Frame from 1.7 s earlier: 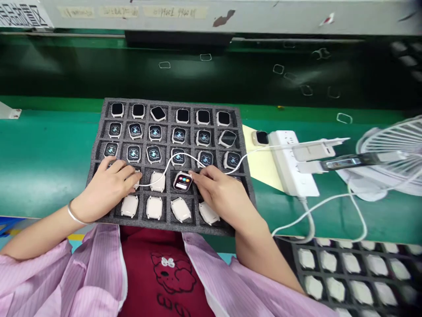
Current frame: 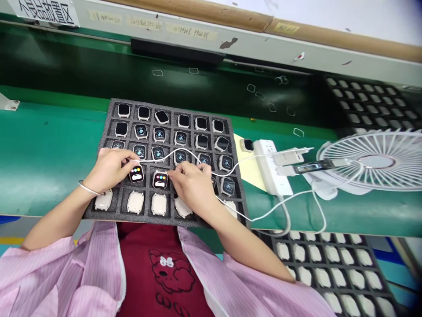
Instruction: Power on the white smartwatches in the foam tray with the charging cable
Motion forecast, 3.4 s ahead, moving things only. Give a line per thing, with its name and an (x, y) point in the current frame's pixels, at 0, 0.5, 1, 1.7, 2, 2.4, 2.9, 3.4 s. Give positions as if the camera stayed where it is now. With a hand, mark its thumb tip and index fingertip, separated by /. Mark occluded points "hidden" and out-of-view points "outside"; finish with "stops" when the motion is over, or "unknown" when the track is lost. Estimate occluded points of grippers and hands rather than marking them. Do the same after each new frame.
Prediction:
white charging cable: (196, 158) (200, 173) (200, 172) (208, 162) (212, 164) (222, 165) (220, 167) (225, 168)
white charging cable: (282, 202) (283, 203) (283, 203) (288, 201) (303, 206) (344, 194) (326, 200) (314, 202)
white smartwatch: (136, 173) (148, 169) stops
white smartwatch: (160, 180) (159, 178) (160, 178) (171, 172) stops
white smartwatch: (104, 200) (104, 200) (106, 196) (126, 194) (128, 194) (145, 198) (134, 198) (133, 199)
white smartwatch: (230, 209) (230, 209) (230, 209) (230, 209) (236, 204) (244, 196) (249, 202) (240, 198)
left hand: (138, 162)/(138, 163) (107, 206)/(112, 207) (101, 203)/(107, 204) (123, 201)/(127, 197) (128, 199)/(125, 193) (138, 198)/(140, 189) (136, 190)/(133, 193) (136, 186)/(130, 188)
right hand: (172, 173)/(167, 176) (171, 175)/(165, 175) (172, 174)/(167, 176) (182, 165)/(180, 171) (202, 174)/(199, 178) (270, 202)/(259, 203) (264, 202)/(256, 203) (250, 194)/(243, 194)

